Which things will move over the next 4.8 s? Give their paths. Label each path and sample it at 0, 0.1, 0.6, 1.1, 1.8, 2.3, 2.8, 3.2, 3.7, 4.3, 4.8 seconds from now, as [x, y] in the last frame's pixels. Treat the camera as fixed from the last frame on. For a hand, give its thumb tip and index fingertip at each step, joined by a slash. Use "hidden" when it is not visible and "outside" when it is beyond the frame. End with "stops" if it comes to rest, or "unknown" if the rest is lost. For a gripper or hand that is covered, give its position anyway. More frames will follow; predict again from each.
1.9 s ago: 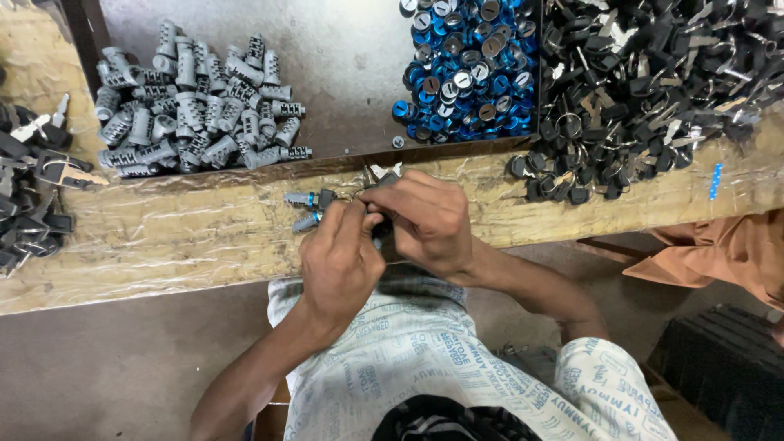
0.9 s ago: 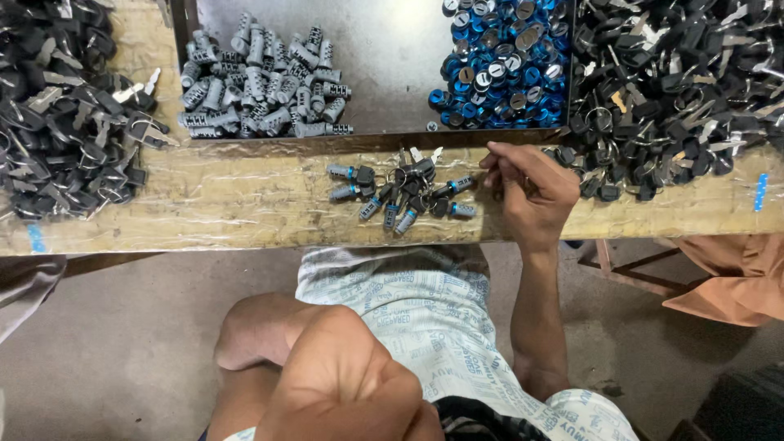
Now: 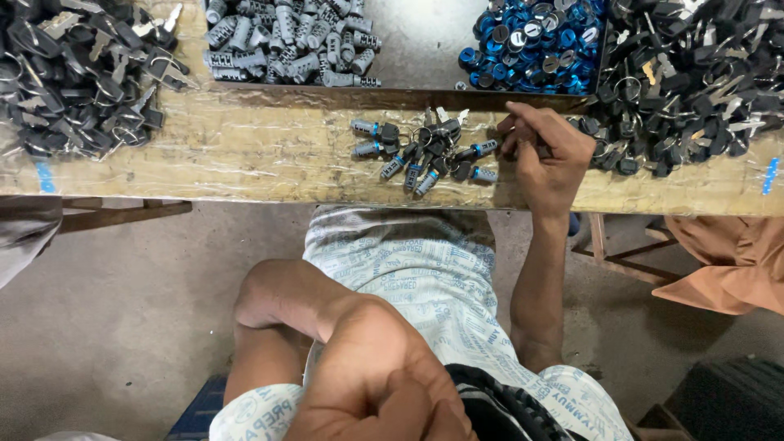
left hand: [455, 408]/[444, 401] [455, 411]/[444, 400] [455, 407]/[442, 393] [416, 420]/[403, 399] outside/[403, 417] outside/[431, 423] outside/[417, 432] [380, 374]/[370, 417] [396, 433]/[377, 409] [394, 426]/[394, 419] [393, 422]/[406, 435]

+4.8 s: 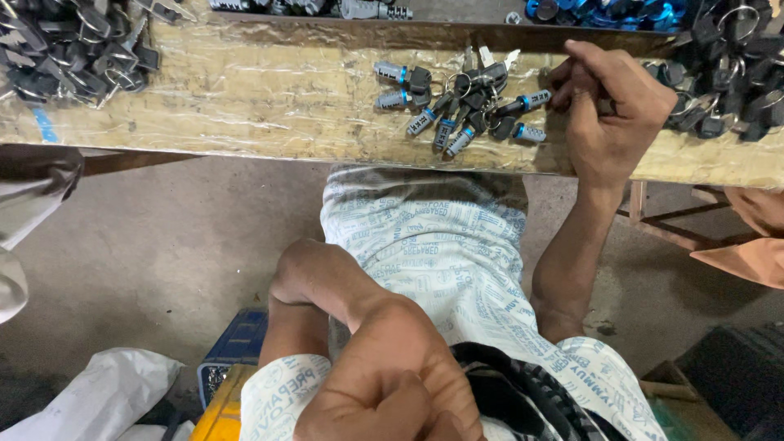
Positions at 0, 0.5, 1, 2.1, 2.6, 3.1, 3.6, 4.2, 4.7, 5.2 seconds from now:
left hand: [410, 385]/[422, 396] [444, 344]/[415, 348] [441, 343]/[408, 350] [421, 335]/[391, 336] [424, 348]/[394, 345] [418, 350]/[389, 346] [421, 349]/[394, 345] [418, 354]/[389, 354] [438, 345]/[401, 318] [449, 359]/[401, 314]

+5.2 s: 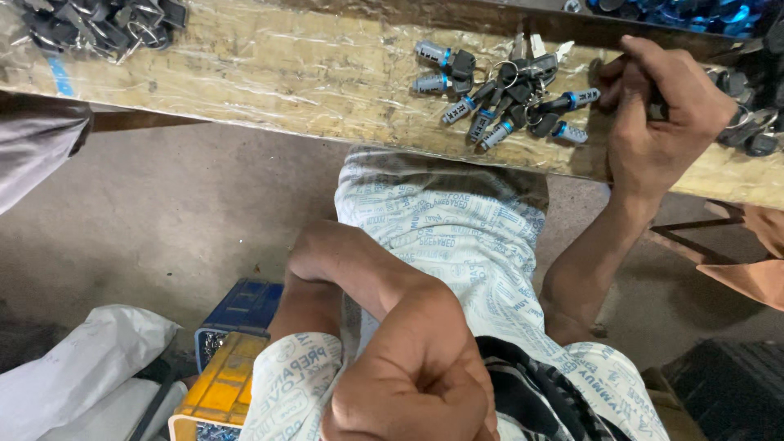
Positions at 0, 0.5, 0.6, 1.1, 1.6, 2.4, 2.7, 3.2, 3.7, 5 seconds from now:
left hand: [457, 354]/[413, 304] [446, 362]/[388, 301] [451, 362]/[399, 299] [440, 345]/[404, 304] [438, 425]/[424, 414] [437, 433]/[428, 413] [451, 418]/[431, 387] [436, 430]/[421, 417] [445, 393]/[419, 364] [429, 373]/[363, 290]

